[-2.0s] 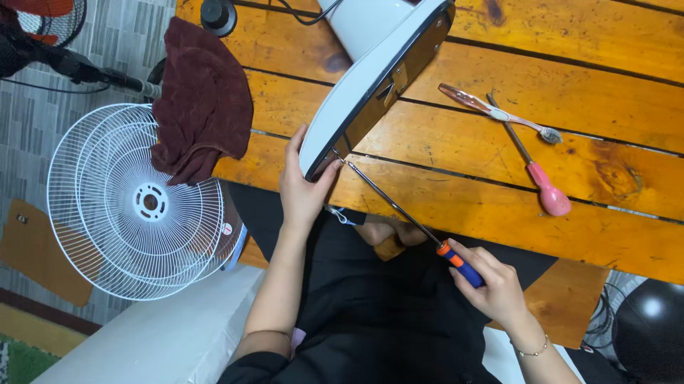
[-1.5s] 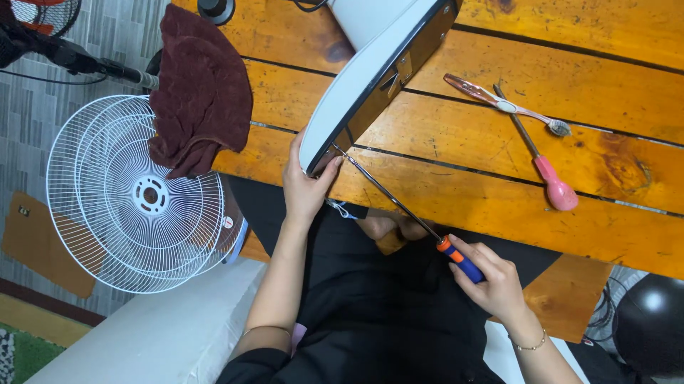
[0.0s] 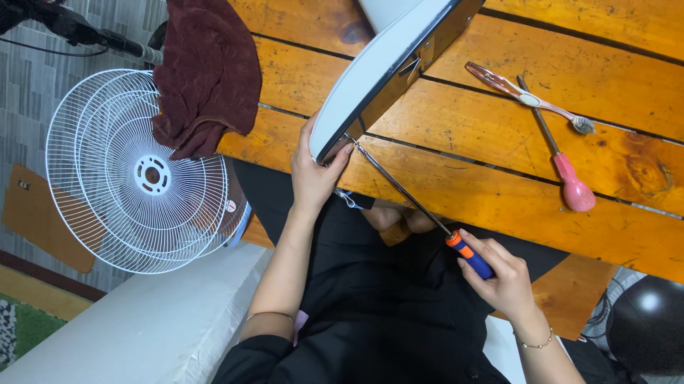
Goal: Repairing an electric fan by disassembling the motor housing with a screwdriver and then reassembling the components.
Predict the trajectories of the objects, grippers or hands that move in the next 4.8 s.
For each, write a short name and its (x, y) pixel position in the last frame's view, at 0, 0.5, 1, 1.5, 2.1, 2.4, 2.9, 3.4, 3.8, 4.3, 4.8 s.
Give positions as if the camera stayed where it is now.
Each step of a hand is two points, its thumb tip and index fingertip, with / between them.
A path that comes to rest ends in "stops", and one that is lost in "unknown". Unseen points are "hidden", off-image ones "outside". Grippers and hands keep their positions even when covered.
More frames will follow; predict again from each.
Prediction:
long screwdriver with blue and orange handle: (447, 231) (447, 231) (446, 232) (447, 243) (453, 231) (449, 232) (443, 226) (447, 223) (433, 224) (430, 229) (437, 226)
white and blue fan body with motor housing: (389, 53) (389, 51) (389, 51) (390, 56) outside outside outside outside outside outside outside
left hand: (351, 147)/(321, 114) (351, 148)/(320, 112) (350, 147)/(321, 112) (352, 149)/(324, 115) (351, 144)/(324, 112) (351, 149)/(326, 113) (339, 150)/(311, 119) (335, 147)/(309, 121) (337, 146)/(311, 119) (339, 146)/(311, 119) (336, 142)/(310, 119)
right hand: (461, 264)/(461, 233) (461, 264)/(461, 232) (459, 265)/(460, 232) (466, 277)/(461, 252) (475, 273)/(475, 249) (471, 261)/(466, 245) (476, 272)/(471, 242) (473, 259)/(481, 243) (462, 247)/(450, 239) (455, 265)/(454, 250) (462, 270)/(476, 249)

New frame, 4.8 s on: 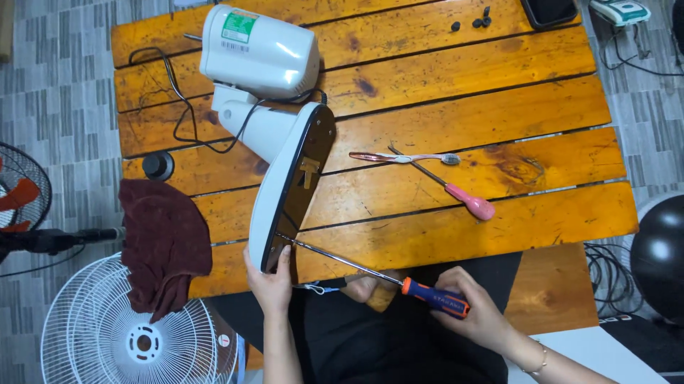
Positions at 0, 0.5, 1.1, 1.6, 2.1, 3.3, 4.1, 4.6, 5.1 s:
long screwdriver with blue and orange handle: (399, 283) (404, 275) (406, 277) (409, 285) (413, 294) (412, 308) (415, 310) (414, 278) (400, 315)
white and blue fan body with motor housing: (274, 133) (279, 135) (283, 134) (293, 165) (300, 181) (305, 191) (308, 190) (303, 193) (303, 195)
left hand: (287, 249)/(261, 240) (293, 251)/(263, 239) (293, 249)/(265, 236) (295, 255)/(264, 240) (299, 258)/(264, 242) (300, 261)/(267, 244) (301, 258)/(268, 242) stops
right hand: (437, 314)/(438, 290) (438, 284)/(432, 282) (441, 300)/(442, 278) (440, 305)/(441, 290) (440, 330)/(437, 291) (438, 328)/(428, 331) (440, 324)/(430, 336) (435, 284)/(431, 262) (414, 343)/(408, 337)

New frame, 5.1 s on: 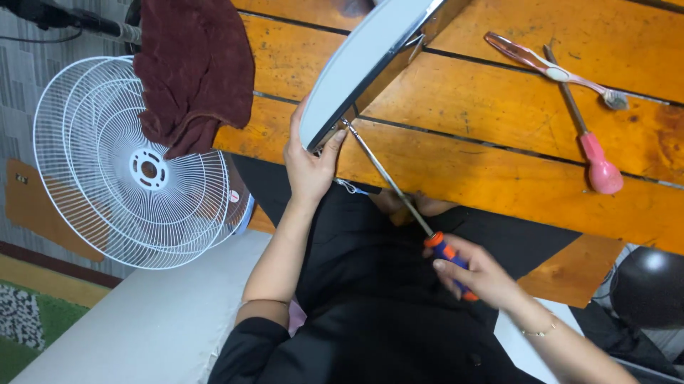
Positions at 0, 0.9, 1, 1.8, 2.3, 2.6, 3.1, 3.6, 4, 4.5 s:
long screwdriver with blue and orange handle: (430, 233) (446, 222) (466, 236) (551, 127) outside outside outside outside outside outside
white and blue fan body with motor housing: (381, 47) (386, 21) (388, 2) outside outside outside outside outside outside outside
left hand: (347, 129)/(310, 93) (344, 125)/(305, 87) (340, 127)/(302, 87) (281, 61)/(281, 16) outside outside outside outside outside outside
right hand: (436, 264)/(429, 255) (453, 251)/(464, 231) (478, 262)/(485, 251) (517, 160)/(530, 147) outside/(680, 146) outside/(667, 129) outside/(683, 124) outside outside outside

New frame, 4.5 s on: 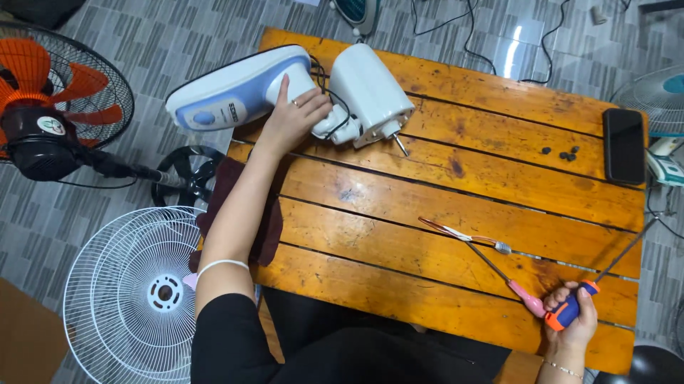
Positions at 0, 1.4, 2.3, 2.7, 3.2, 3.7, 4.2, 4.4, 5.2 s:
long screwdriver with blue and orange handle: (596, 281) (637, 292) (610, 281) (594, 279) (580, 278) (550, 273) (535, 270) (536, 267) (537, 265)
white and blue fan body with motor housing: (293, 94) (284, 74) stops
round black plastic cap: (255, 158) (255, 158) (255, 158) (255, 158) (255, 158) (278, 154) stops
left hand: (321, 116)/(329, 103) (300, 158)/(281, 127) (301, 153)/(284, 136) (300, 153)/(284, 135) (300, 151)/(285, 135) (294, 154)/(280, 138) (293, 154)/(283, 139) (295, 152)/(287, 141) (291, 146)/(280, 135)
right hand: (584, 291)/(570, 286) (628, 279)/(627, 284) (587, 259)/(589, 262) (573, 251)/(571, 260) (562, 246)/(569, 246) (539, 236)/(556, 220) (529, 232)/(553, 218) (531, 230)/(555, 217) (534, 228)/(560, 215)

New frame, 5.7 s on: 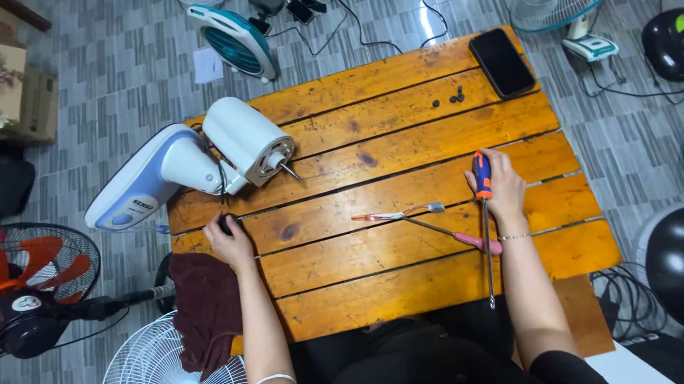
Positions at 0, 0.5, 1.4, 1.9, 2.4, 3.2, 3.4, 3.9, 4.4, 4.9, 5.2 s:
round black plastic cap: (228, 224) (230, 224) (232, 225) (234, 225) (235, 223) (236, 224) (236, 224) (235, 223) (236, 223) (240, 224) (243, 224)
left hand: (228, 217)/(221, 214) (233, 217)/(223, 213) (235, 218)/(230, 214) (239, 220)/(232, 215) (238, 217)/(234, 214) (239, 218)/(237, 215) (237, 218)/(236, 215) (237, 218)/(237, 215) (238, 218)/(237, 215) (247, 220)/(239, 214) (255, 218)/(234, 216)

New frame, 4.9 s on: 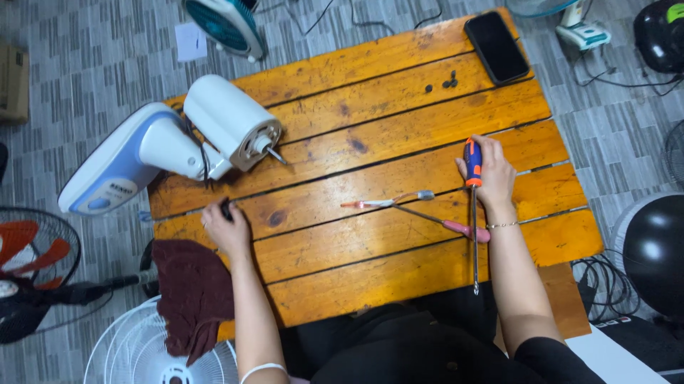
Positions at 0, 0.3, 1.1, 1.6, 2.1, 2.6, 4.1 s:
long screwdriver with blue and orange handle: (473, 191) (474, 192) (478, 191) (491, 189) (463, 188) (344, 78) (331, 97)
round black plastic cap: (227, 210) (229, 210) (261, 218) (260, 217) (262, 217) (280, 192) (279, 198)
left hand: (234, 206)/(225, 200) (242, 204)/(220, 202) (252, 217)/(255, 208) (253, 213)/(255, 207) (260, 209)/(252, 206) (288, 185)/(282, 179) (286, 191)/(284, 185)
right hand: (458, 162)/(473, 137) (459, 163)/(474, 139) (455, 162)/(472, 139) (467, 159)/(478, 146) (451, 160)/(468, 147) (331, 116)/(339, 106) (330, 123)/(334, 123)

